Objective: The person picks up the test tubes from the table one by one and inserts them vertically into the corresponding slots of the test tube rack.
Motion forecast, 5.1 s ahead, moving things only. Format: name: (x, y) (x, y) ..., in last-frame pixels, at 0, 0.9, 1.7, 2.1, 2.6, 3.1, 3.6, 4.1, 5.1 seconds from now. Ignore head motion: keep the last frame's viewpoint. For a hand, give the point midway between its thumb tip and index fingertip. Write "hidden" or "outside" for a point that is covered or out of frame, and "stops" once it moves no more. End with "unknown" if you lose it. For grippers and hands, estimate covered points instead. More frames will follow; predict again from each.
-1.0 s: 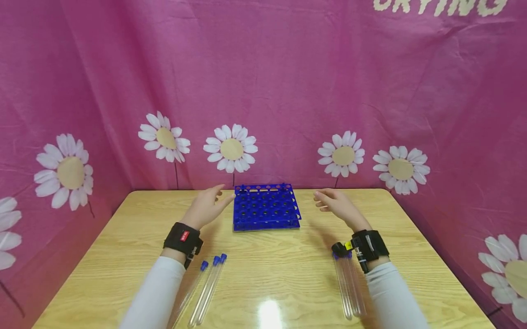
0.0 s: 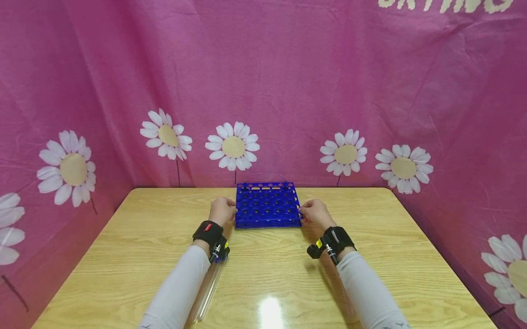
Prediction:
blue test tube rack: (268, 206) (272, 217) (277, 238) (279, 249) (280, 262) stops
clear test tube with blue cap: (190, 292) (190, 292) (190, 292) (190, 292) (190, 292) (190, 292) (190, 292) (188, 292) (210, 247)
left hand: (241, 205) (243, 219) (244, 240) (244, 252) (243, 265) (240, 261) (210, 259) (204, 268) (214, 224)
right hand: (302, 209) (308, 222) (317, 244) (321, 257) (324, 270) stops

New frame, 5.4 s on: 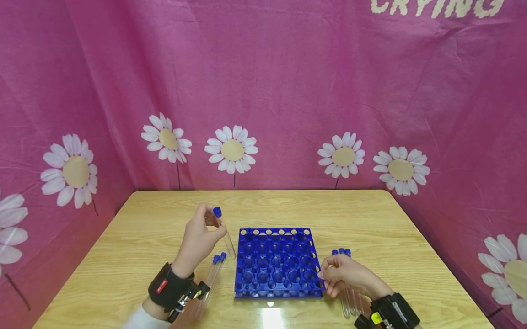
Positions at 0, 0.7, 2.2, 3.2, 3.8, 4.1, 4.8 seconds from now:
clear test tube with blue cap: (226, 235) (240, 240) (240, 231) stops
clear test tube with blue cap: (208, 280) (208, 280) (208, 280) (200, 289) (200, 276) (205, 266) (234, 244)
left hand: (226, 219) (243, 228) (223, 248) (213, 263) (212, 249) (213, 241) (234, 230)

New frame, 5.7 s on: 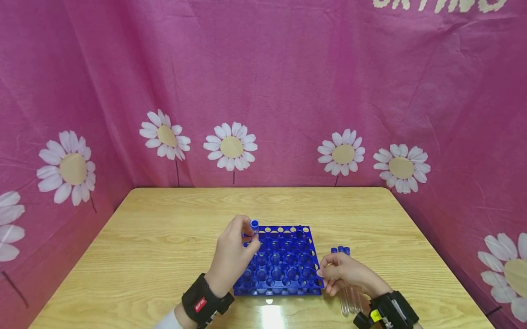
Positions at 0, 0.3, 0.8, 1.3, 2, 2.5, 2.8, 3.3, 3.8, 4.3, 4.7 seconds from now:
clear test tube with blue cap: (207, 286) (207, 286) (207, 286) (207, 286) (207, 286) (207, 286) (207, 286) (207, 285) (208, 284) (208, 280) (213, 267)
left hand: (258, 230) (259, 227) (259, 227) (257, 225) (258, 227) (237, 234) (223, 245) (224, 254) (221, 258) (224, 248) (224, 237)

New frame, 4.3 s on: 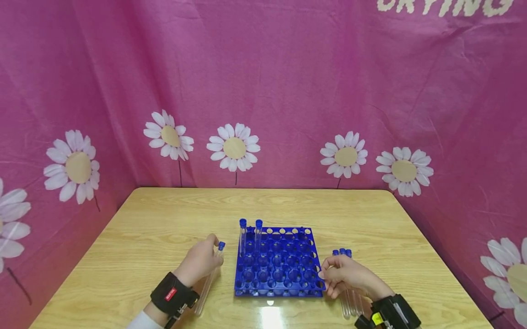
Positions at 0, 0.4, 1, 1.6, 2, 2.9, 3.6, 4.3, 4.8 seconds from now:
clear test tube with blue cap: (210, 280) (216, 266) (238, 249) (266, 242) (270, 241) stops
left hand: (226, 248) (226, 237) (239, 227) (267, 225) (273, 225) (277, 223) (278, 225) (278, 226) (270, 229)

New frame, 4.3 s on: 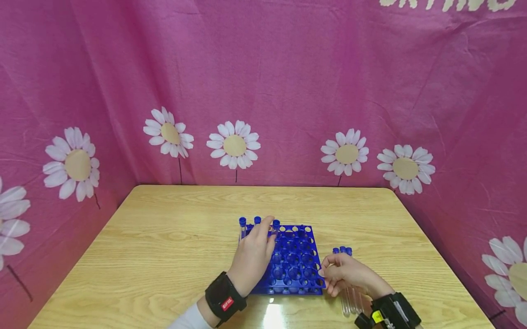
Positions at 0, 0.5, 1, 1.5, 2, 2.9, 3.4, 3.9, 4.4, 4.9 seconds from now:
clear test tube with blue cap: (357, 291) (357, 291) (357, 291) (357, 291) (357, 291) (357, 291) (357, 291) (355, 282) (357, 282) (361, 268)
left hand: (278, 224) (270, 227) (242, 207) (238, 213) (247, 229) stops
right hand: (322, 270) (321, 270) (322, 270) (322, 270) (321, 270) (326, 264) (351, 250) (352, 254) (351, 256) (357, 240)

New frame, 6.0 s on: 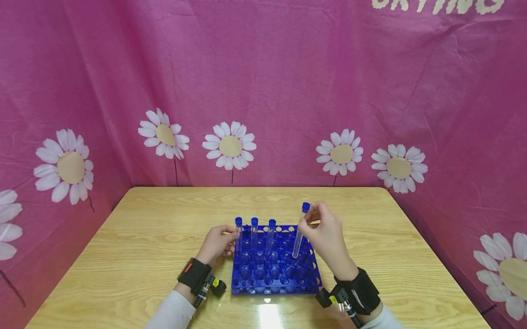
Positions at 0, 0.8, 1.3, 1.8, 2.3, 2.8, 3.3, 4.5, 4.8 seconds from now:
clear test tube with blue cap: (300, 231) (283, 236) stops
right hand: (307, 215) (288, 223) (287, 226) (286, 225) (296, 219) (325, 218) (340, 243) (342, 251) (342, 245)

